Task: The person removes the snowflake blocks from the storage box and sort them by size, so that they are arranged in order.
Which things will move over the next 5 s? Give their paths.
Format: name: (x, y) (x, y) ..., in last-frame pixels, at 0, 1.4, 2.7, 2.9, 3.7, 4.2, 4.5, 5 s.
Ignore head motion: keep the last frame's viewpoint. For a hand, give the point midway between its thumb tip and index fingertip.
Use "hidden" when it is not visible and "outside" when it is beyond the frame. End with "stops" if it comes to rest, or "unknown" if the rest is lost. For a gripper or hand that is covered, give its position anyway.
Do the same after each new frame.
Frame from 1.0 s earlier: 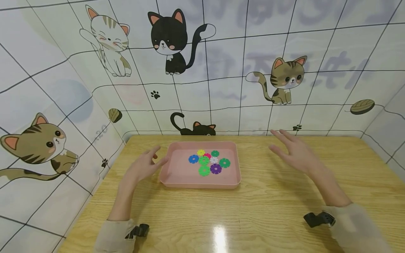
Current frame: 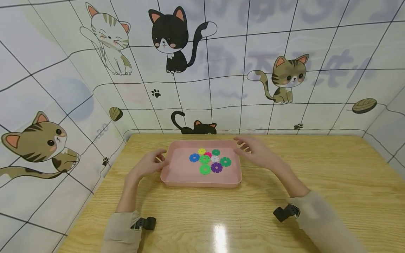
large dark green snowflake block: (226, 162) (219, 164) (230, 151) (238, 148) (254, 153) stops
right hand: (236, 144) (220, 162) (232, 150) (240, 145) (257, 151) (255, 151) (256, 151) (259, 144)

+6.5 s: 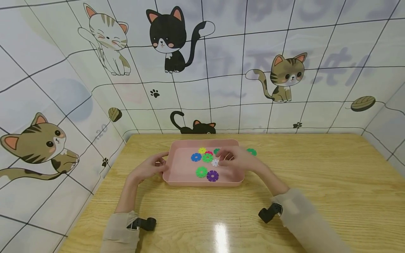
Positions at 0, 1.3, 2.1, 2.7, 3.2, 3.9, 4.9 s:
purple snowflake block: (213, 176) (213, 169) (231, 147) (250, 141) (262, 149) (260, 151) (259, 153)
right hand: (221, 161) (215, 166) (236, 145) (255, 138) (267, 146) (265, 150) (258, 142)

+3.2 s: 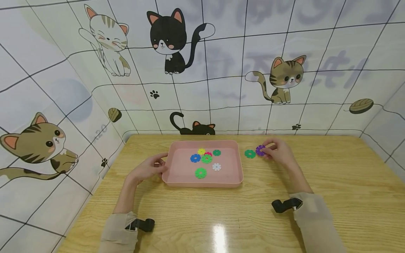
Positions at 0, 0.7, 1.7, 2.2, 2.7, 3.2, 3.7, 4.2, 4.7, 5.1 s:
light green snowflake block: (201, 173) (201, 173) (201, 173) (201, 173) (201, 173) (201, 173) (201, 173) (204, 169) (215, 160) (230, 152)
right hand: (266, 148) (264, 151) (258, 143) (243, 143) (222, 153) (204, 168) (202, 174) (206, 166) (218, 159) (234, 150)

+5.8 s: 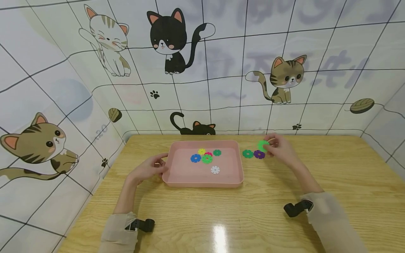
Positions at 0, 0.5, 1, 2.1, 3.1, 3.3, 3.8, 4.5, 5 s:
light green snowflake block: (263, 145) (272, 151) (270, 153) stops
light green snowflake block: (207, 159) (207, 159) (207, 159) (207, 159) (207, 159) (207, 159) (207, 159) (207, 159) (216, 153)
right hand: (267, 144) (275, 149) (273, 151) (267, 145) (228, 144) (221, 148) (209, 158) (209, 156) (218, 150)

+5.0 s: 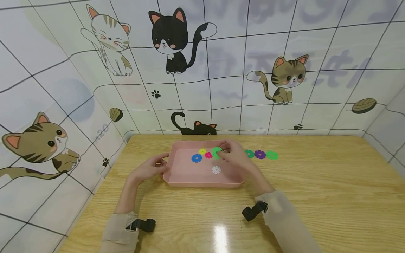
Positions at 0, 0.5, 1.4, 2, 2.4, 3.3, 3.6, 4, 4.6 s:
light green snowflake block: (217, 153) (237, 147) (276, 146) (285, 154) stops
right hand: (220, 150) (240, 145) (280, 142) (288, 151) (289, 152) (281, 145) (266, 144) (245, 144) (214, 153)

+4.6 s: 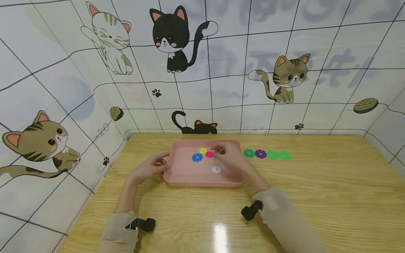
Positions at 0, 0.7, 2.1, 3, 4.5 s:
blue snowflake block: (197, 157) (197, 157) (211, 147) (264, 140) (298, 155)
right hand: (215, 152) (197, 154) (212, 144) (266, 136) (303, 153)

